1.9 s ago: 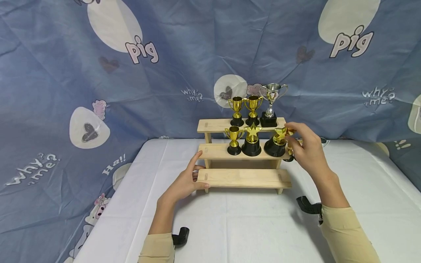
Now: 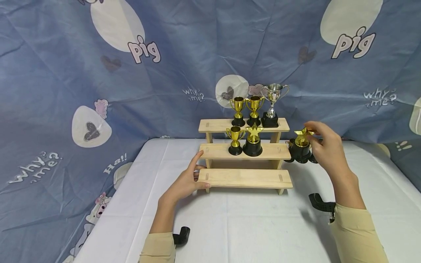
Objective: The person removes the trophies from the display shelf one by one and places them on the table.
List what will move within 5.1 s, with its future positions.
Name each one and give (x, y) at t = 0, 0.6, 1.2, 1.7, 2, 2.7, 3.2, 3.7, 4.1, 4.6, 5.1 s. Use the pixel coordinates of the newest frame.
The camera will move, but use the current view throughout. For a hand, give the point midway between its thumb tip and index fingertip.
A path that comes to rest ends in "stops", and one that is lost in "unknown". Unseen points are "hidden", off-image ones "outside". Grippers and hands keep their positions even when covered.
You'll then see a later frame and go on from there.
gold star trophy: (301, 144) (296, 155) (296, 159) (295, 161) (294, 161) (294, 162) (296, 162) (296, 162) (292, 166) stops
right hand: (301, 131) (295, 142) (296, 146) (296, 149) (294, 149) (295, 150) (296, 150) (296, 150) (293, 144) (289, 141) (283, 136)

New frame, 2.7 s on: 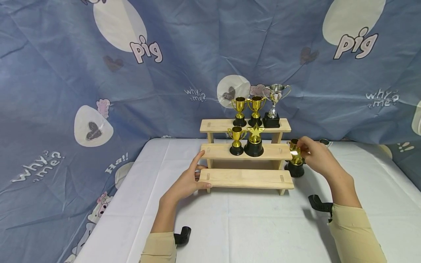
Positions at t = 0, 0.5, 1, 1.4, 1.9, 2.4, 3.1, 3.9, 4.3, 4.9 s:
right hand: (296, 150) (297, 151) (297, 151) (294, 145) (290, 141) (285, 137) (273, 136) (258, 133) (255, 135) (255, 135)

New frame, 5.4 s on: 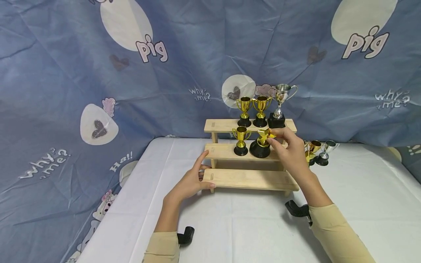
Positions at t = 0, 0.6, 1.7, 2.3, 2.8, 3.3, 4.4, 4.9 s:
gold star trophy: (262, 143) (272, 143) (293, 141) (300, 141) (305, 141) (312, 140) (327, 142) (329, 145)
right hand: (264, 137) (274, 133) (296, 127) (304, 127) (310, 125) (317, 125) (332, 126) (332, 127)

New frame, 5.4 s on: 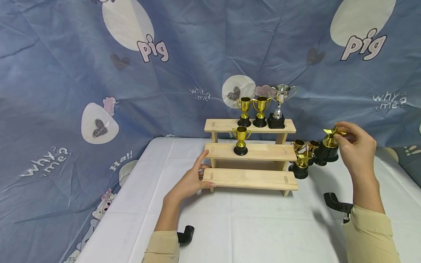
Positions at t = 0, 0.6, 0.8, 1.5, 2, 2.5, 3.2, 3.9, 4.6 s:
gold star trophy: (329, 145) (328, 149) (326, 151) (321, 158) (320, 162) (320, 164) (322, 166) (318, 166) (318, 166)
right hand: (331, 129) (329, 132) (327, 134) (319, 144) (316, 150) (319, 153) (322, 154) (312, 146) (298, 139)

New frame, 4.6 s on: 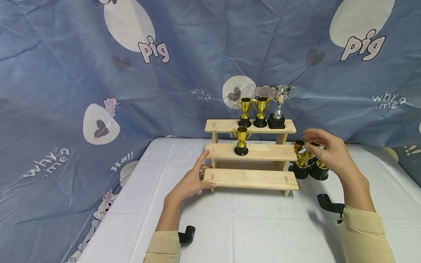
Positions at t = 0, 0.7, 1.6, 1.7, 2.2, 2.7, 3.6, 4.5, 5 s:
right hand: (298, 139) (284, 139) (263, 141) (262, 141) (255, 141) (250, 140) (245, 137) (246, 135) (249, 135)

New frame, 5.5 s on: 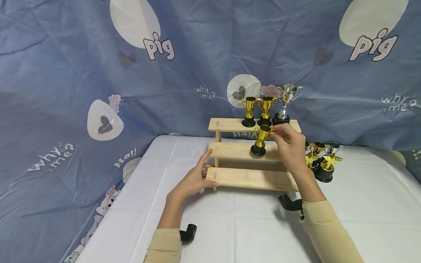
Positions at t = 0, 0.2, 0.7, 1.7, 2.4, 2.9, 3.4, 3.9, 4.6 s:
small gold cup trophy: (261, 140) (265, 139) (276, 138) (291, 135) (308, 134) (323, 134) (333, 136) (343, 139) (356, 144)
right hand: (266, 131) (270, 130) (282, 128) (300, 126) (318, 123) (334, 123) (343, 125) (355, 126) (368, 132)

